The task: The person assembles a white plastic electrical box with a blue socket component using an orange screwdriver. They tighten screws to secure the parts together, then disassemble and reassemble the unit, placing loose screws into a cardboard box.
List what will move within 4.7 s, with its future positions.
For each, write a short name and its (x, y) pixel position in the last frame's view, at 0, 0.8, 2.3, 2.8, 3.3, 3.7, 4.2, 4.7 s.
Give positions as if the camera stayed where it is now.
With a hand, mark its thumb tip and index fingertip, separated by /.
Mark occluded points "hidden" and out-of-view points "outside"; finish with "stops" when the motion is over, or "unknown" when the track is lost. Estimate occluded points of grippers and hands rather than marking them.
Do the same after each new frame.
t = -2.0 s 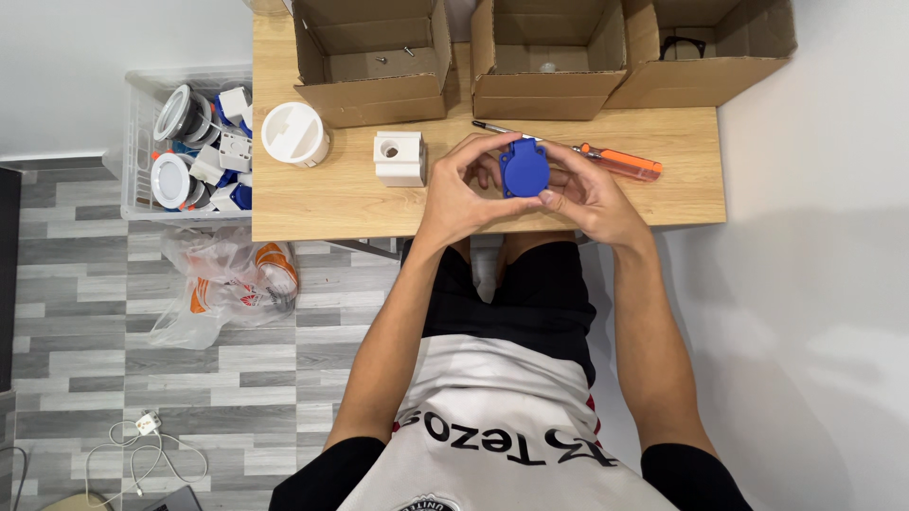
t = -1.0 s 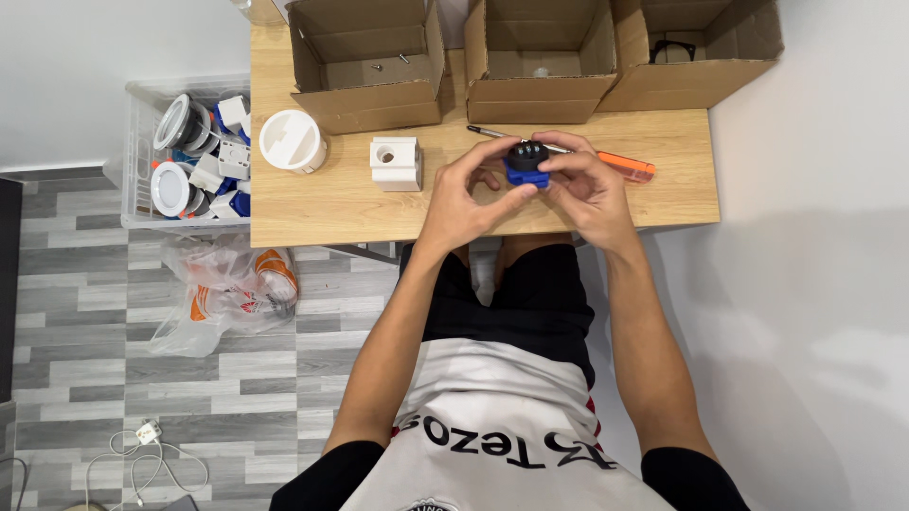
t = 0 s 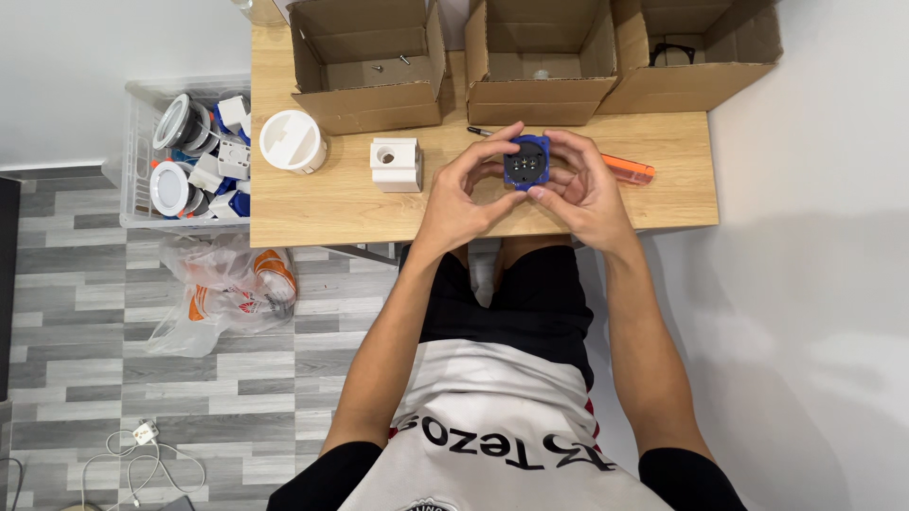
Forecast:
empty white plastic electrical box: (396, 165) (396, 165) (396, 165) (396, 165) (399, 165) (479, 152) (487, 175) (489, 171)
right hand: (530, 192)/(548, 129) (533, 192)/(544, 138) (520, 210)/(530, 167) (520, 203)/(528, 168) (498, 200)/(497, 170) (477, 187)/(492, 126) (487, 214)/(487, 142) (497, 201)/(504, 115)

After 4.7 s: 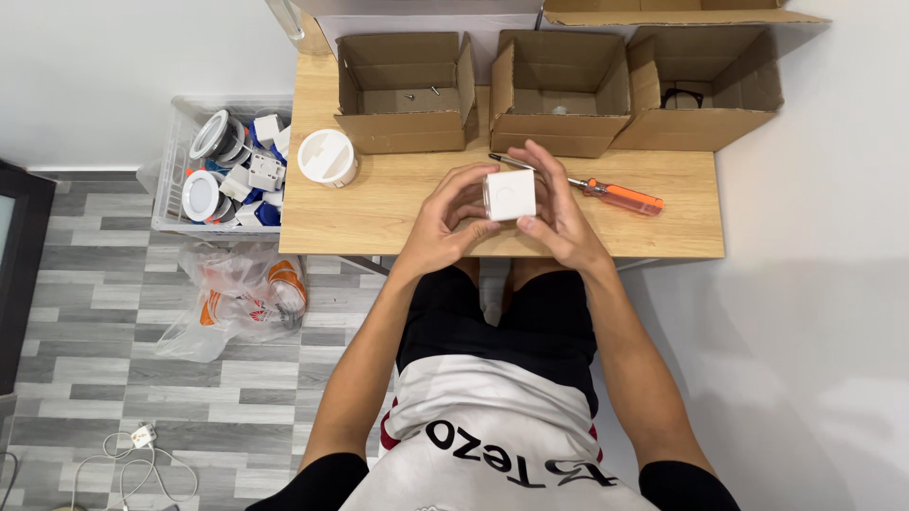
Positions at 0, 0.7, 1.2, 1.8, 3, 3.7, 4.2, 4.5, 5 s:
left hand: (502, 223)/(495, 165) (490, 201)/(484, 150) (496, 214)/(484, 168) (508, 224)/(487, 170) (497, 226)/(488, 159) (500, 218)/(494, 168) (501, 235)/(488, 176) (497, 234)/(493, 165) (507, 236)/(495, 174)
right hand: (518, 222)/(528, 144) (503, 224)/(512, 174) (507, 213)/(519, 149) (498, 223)/(503, 172) (520, 202)/(517, 164) (507, 226)/(512, 200) (510, 220)/(524, 152) (508, 223)/(531, 156) (502, 235)/(528, 177)

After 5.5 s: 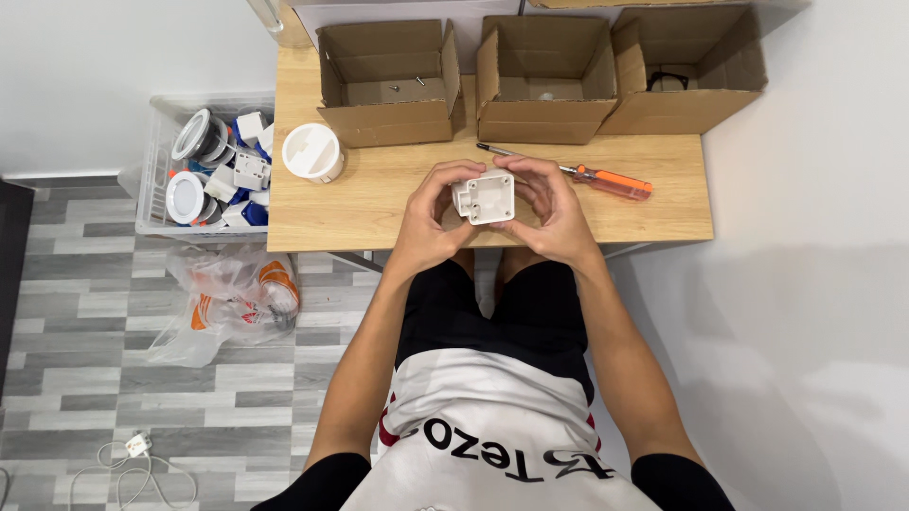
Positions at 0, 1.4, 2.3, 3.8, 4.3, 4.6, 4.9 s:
empty white plastic electrical box: (486, 197) (476, 186) outside hidden hidden hidden hidden
white electrical box with blue socket: (251, 172) (251, 172) (251, 172) (244, 167) (237, 168) (207, 117) (349, 164)
left hand: (489, 218)/(481, 174) (472, 212)/(481, 165) (470, 188)/(476, 174) (251, 187)/(237, 151) (252, 177)/(250, 154) (203, 122)/(186, 115) (353, 189)/(316, 134)
right hand: (488, 226)/(511, 166) (482, 216)/(490, 152) outside (493, 204)/(490, 204) (492, 199)/(488, 203) (499, 200)/(500, 202) (489, 219)/(494, 191)

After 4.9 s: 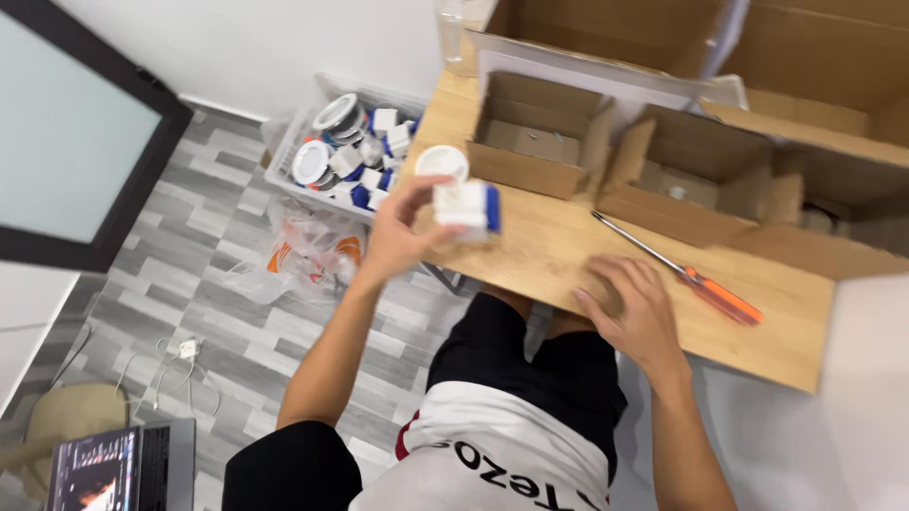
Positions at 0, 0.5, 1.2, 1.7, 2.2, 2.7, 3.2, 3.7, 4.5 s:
white electrical box with blue socket: (467, 209) (590, 265) stops
small white threaded cap: hidden (574, 257) (574, 260) (573, 259) (573, 260) (573, 260) (576, 261) (577, 257) (639, 187)
left hand: (464, 230)/(447, 175) (582, 285)/(582, 237) (587, 276)/(579, 250) (588, 278)/(568, 265) (588, 276)/(560, 264) (588, 277)/(582, 251) (583, 272)/(590, 256) (573, 271)/(595, 259) (650, 201)/(652, 188)
right hand: (578, 291)/(590, 266) (576, 287)/(594, 242) stops

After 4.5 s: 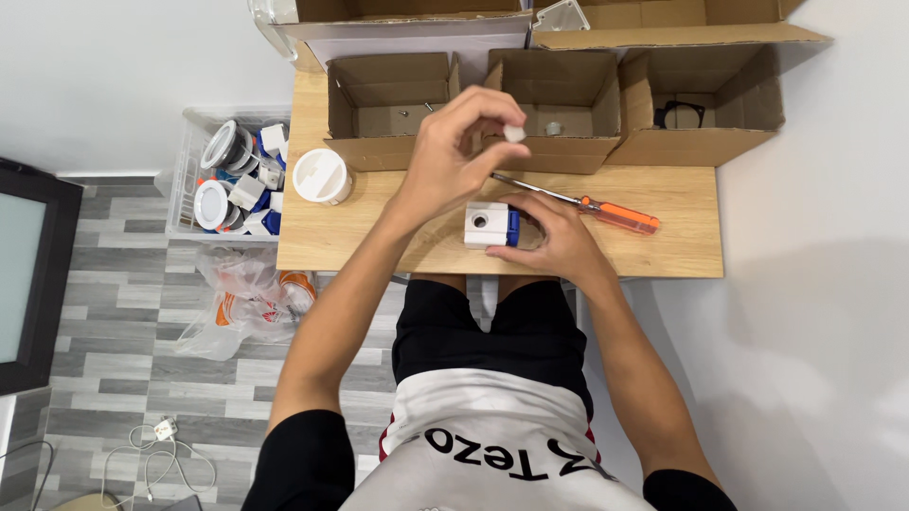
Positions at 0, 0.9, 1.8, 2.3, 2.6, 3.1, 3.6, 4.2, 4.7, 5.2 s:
white electrical box with blue socket: (491, 226) (494, 223) (475, 229) stops
small white threaded cap: (514, 132) (533, 115) stops
orange-handled screwdriver: (587, 204) (587, 204) (641, 250) (631, 263) (625, 262) (619, 263) (616, 257) (617, 264) stops
left hand: (525, 144)/(521, 130) (533, 147)/(536, 133) (494, 247)/(493, 215) (499, 250)/(493, 218) stops
right hand: (489, 250)/(501, 203) (565, 241)/(585, 202) (681, 255)/(694, 252) (672, 264)/(683, 263) (666, 259)/(677, 260) (661, 255)/(665, 267) (647, 270)/(659, 262) (652, 261)/(652, 258) (642, 276)/(645, 240) (655, 264)/(659, 256)

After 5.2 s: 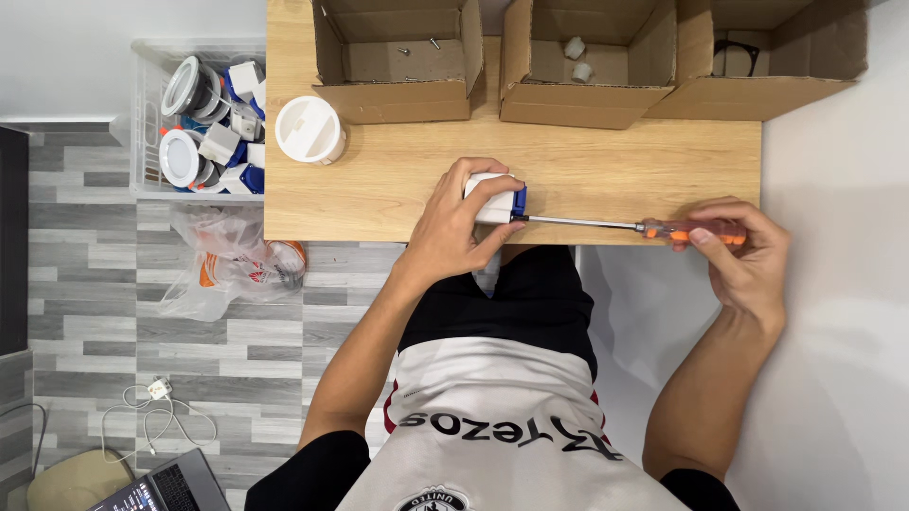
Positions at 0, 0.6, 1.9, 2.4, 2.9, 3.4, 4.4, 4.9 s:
orange-handled screwdriver: (650, 229) (649, 233) (653, 228) (649, 240) (653, 228) (654, 232) (653, 238) (651, 252)
right hand: (694, 229)/(698, 219) (699, 223)/(675, 231) (679, 249)/(708, 225) (685, 245)/(685, 231) (691, 249)/(704, 211) (698, 243)/(706, 231) (682, 264)/(697, 224) (676, 277)/(687, 289)

